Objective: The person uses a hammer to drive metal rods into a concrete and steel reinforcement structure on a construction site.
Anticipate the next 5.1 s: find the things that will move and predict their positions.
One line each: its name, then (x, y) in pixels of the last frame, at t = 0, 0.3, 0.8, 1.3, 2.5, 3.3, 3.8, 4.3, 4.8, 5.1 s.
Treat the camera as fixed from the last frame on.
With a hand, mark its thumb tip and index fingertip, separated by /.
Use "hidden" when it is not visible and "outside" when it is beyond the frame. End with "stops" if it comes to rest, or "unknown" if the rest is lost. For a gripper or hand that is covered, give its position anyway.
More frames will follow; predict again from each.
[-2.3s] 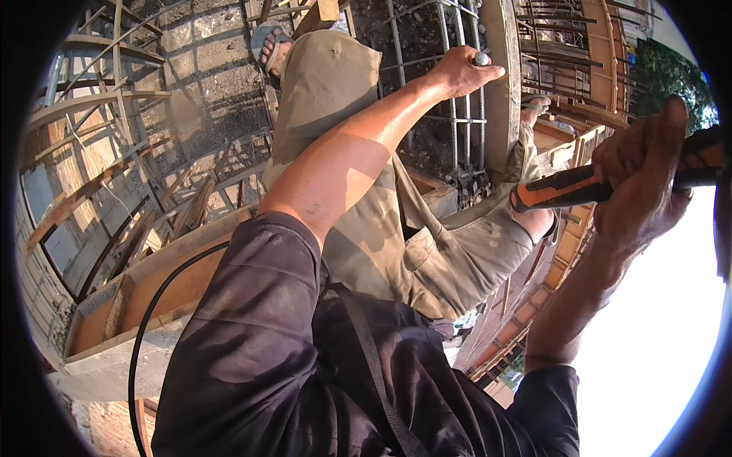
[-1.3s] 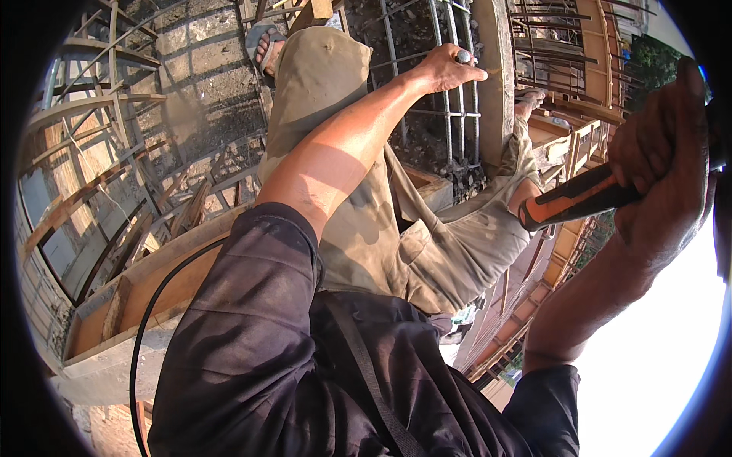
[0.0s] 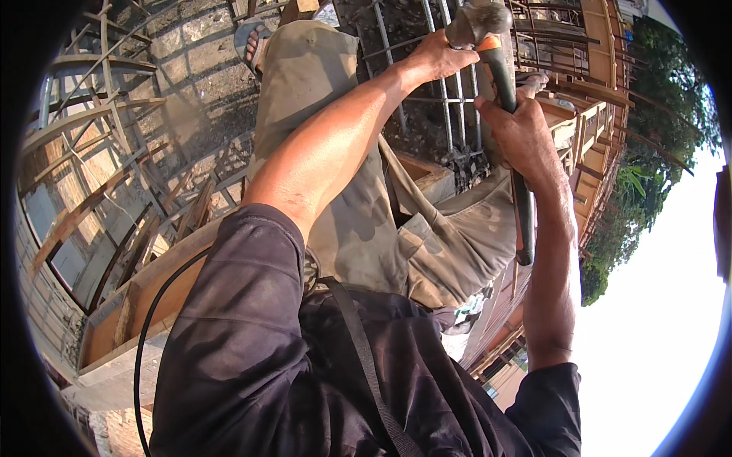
ball-peen hammer with black and orange handle: (510, 114) (534, 163) (538, 211) (511, 206) (511, 206) (537, 187) (592, 134) (601, 100) (604, 100) (566, 94)
steel chisel rod: (448, 48) (441, 33) (475, 42) (438, 30) (469, 82) (461, 31) (469, 29) (476, 41) (465, 35) (470, 37)
left hand: (478, 58)/(463, 58) (472, 35)/(456, 45) (495, 39)/(480, 50) (469, 21)/(450, 39) (501, 67)/(483, 85) (496, 31)/(478, 49) (504, 22)/(485, 46) (503, 38)/(483, 55) stops
right hand: (498, 94)/(504, 120) (507, 155)/(510, 171) (516, 206)/(516, 223) (490, 206)/(489, 220) (493, 201)/(498, 218) (520, 182)/(517, 200) (571, 120)/(561, 143) (570, 64)/(571, 99) (580, 72)/(595, 111) (551, 59)/(563, 96)

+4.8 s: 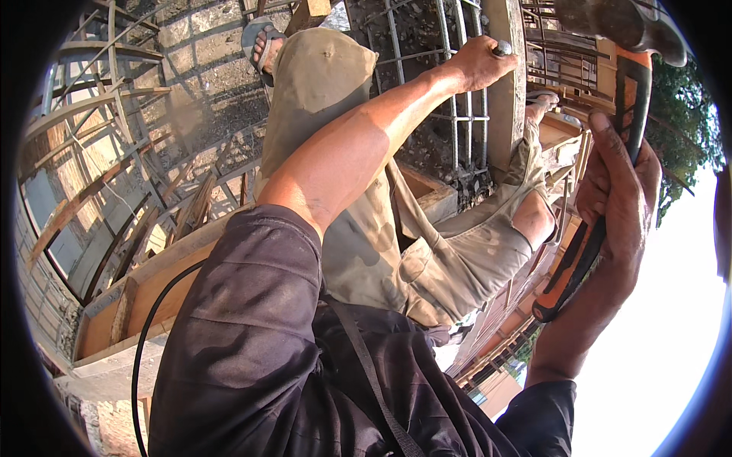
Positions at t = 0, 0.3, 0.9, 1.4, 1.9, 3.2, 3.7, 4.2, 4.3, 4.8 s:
ball-peen hammer with black and orange handle: (624, 154) (586, 139) (543, 151) (568, 150) (639, 188) (542, 196) (541, 168) (545, 252) (545, 260) (537, 260)
steel chisel rod: (485, 55) (489, 57) (485, 62) (486, 64) (487, 66) (481, 76) (478, 66) (475, 80) (474, 84) (467, 116)
left hand: (521, 63)/(498, 76) (524, 66)/(501, 77) (520, 75)/(501, 78) (521, 81)/(501, 78) (527, 94)/(500, 89) (512, 93)/(499, 82) (510, 95)/(489, 88) (477, 4)/(462, 14) (479, 6)/(469, 22) (605, 41)/(544, 68)
right hand: (606, 122)/(612, 163) (576, 102)/(583, 141) (521, 132)/(536, 159) (580, 113)/(582, 149) (634, 128)/(631, 174) (515, 172)/(527, 192) (543, 140)/(550, 166) (518, 241)/(524, 253) (520, 250)/(523, 261) (519, 249)/(518, 262)

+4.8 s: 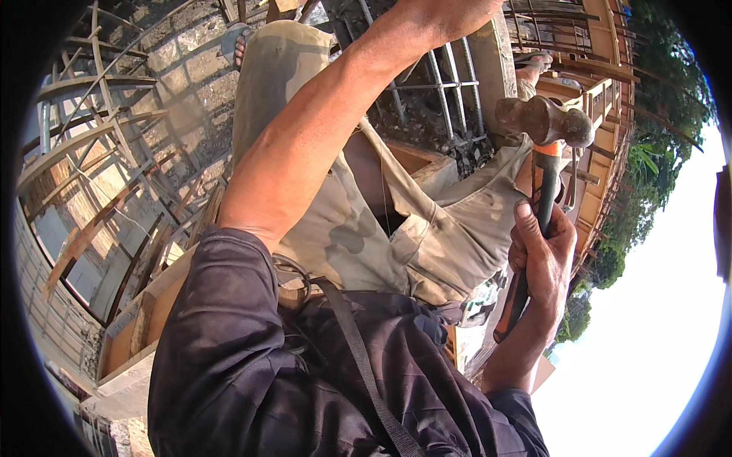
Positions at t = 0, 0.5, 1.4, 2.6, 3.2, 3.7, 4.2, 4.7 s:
ball-peen hammer with black and orange handle: (542, 211) (534, 216) (476, 200) (430, 212) (425, 211) stops
steel chisel rod: (419, 59) (431, 44) (421, 13) outside outside (383, 34) (381, 21) outside
left hand: outside outside outside/(435, 20) outside outside (395, 10)/(396, 28) (411, 1)/(391, 13) outside
right hand: (519, 200)/(523, 217) (513, 207)/(517, 226) (461, 196)/(457, 214) (417, 198)/(414, 218) (411, 199)/(410, 218) stops

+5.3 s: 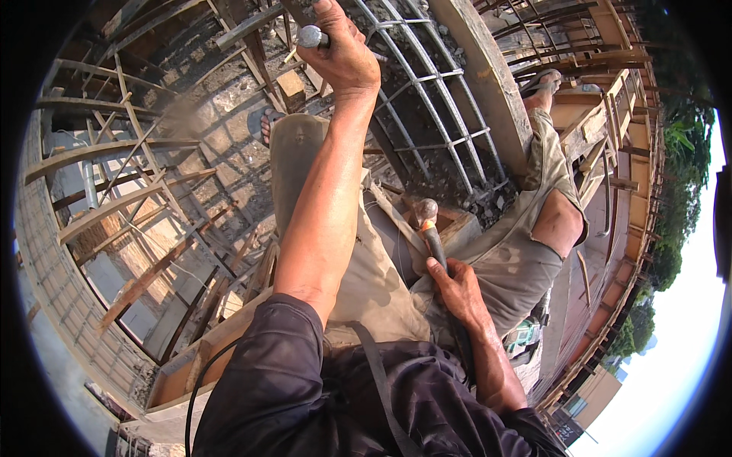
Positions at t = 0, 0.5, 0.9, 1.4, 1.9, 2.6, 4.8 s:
ball-peen hammer with black and orange handle: (444, 270) (472, 266) (485, 241) (471, 262) (468, 267) (480, 242) (530, 136)
steel chisel rod: (337, 46) (423, 62) (416, 60) (418, 63) (417, 73) (406, 64) (401, 53)
left hand: (325, 2)/(343, 41) (466, 32)/(453, 63) (462, 29)/(447, 57) (463, 43)/(450, 69) (454, 50)/(441, 73) (444, 54)/(442, 59) (437, 41)/(433, 49)
right hand: (430, 261)/(435, 276) (465, 251)/(465, 276) (479, 227)/(480, 255) (464, 244)/(466, 270) (461, 252)/(464, 278) (481, 229)/(475, 257) (502, 101)/(519, 147)

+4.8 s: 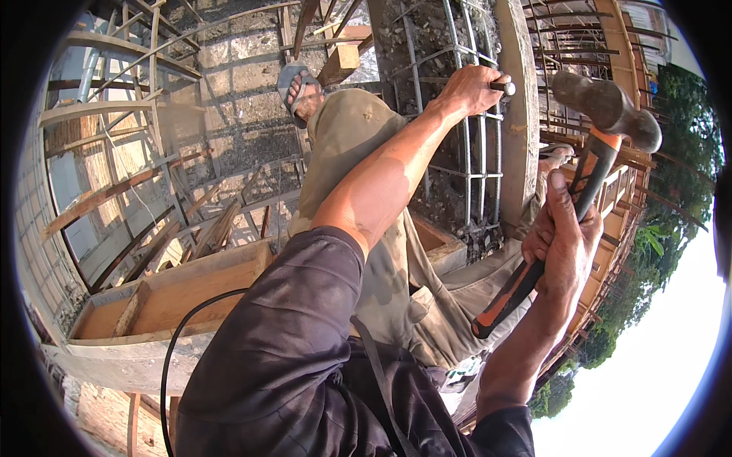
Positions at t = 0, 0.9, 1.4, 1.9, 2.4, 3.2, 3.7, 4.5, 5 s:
ball-peen hammer with black and orange handle: (575, 208) (530, 183) (544, 268) (537, 286) (519, 277) (487, 289) (463, 300) (534, 275) (534, 196)
steel chisel rod: (471, 83) (478, 80) (488, 81) (526, 101) (537, 137) (526, 156) (485, 115) (485, 107) (477, 100)
left hand: (507, 90)/(499, 94) (497, 88)/(498, 80) (521, 76)/(497, 93) (567, 111)/(543, 118) (603, 173)/(558, 171) (586, 161)/(542, 175) (508, 113)/(484, 123) (513, 100)/(494, 121) (509, 101)/(492, 111)
right hand: (570, 176)/(562, 211) (526, 156)/(521, 188) (529, 245)/(530, 269) (525, 268)/(523, 294) (512, 260)/(508, 268) (484, 268)/(477, 273) (456, 280)/(451, 288) (523, 261)/(518, 263) (524, 170)/(520, 198)

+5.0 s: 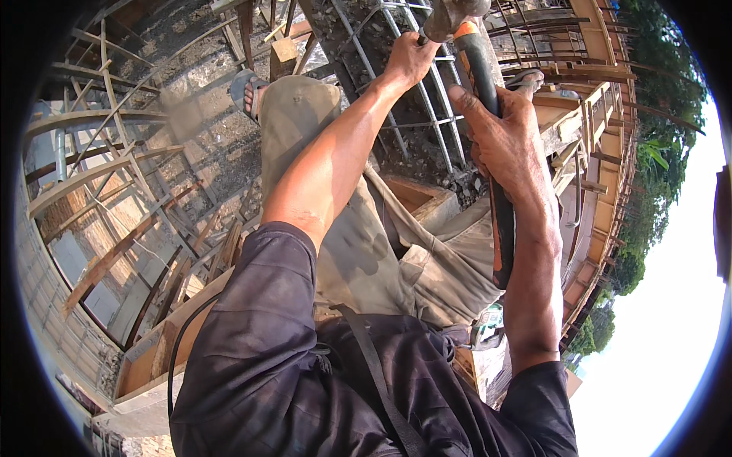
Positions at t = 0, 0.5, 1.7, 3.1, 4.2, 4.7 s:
ball-peen hammer with black and orange handle: (488, 114) (493, 124) (488, 136) (478, 206) (421, 244) (416, 245)
steel chisel rod: (416, 47) (423, 51) (416, 64) hidden (412, 51) (426, 61)
left hand: (447, 38)/(437, 53) (456, 45)/(443, 57) (454, 51)/(449, 50) (437, 22)/(416, 27) (424, 4)/(407, 36) (443, 10)/(422, 42)
right hand: (465, 90)/(477, 122) (462, 108)/(476, 136) (453, 123)/(470, 141) (453, 194)/(463, 212) (407, 235)/(408, 247) (404, 234)/(402, 248)

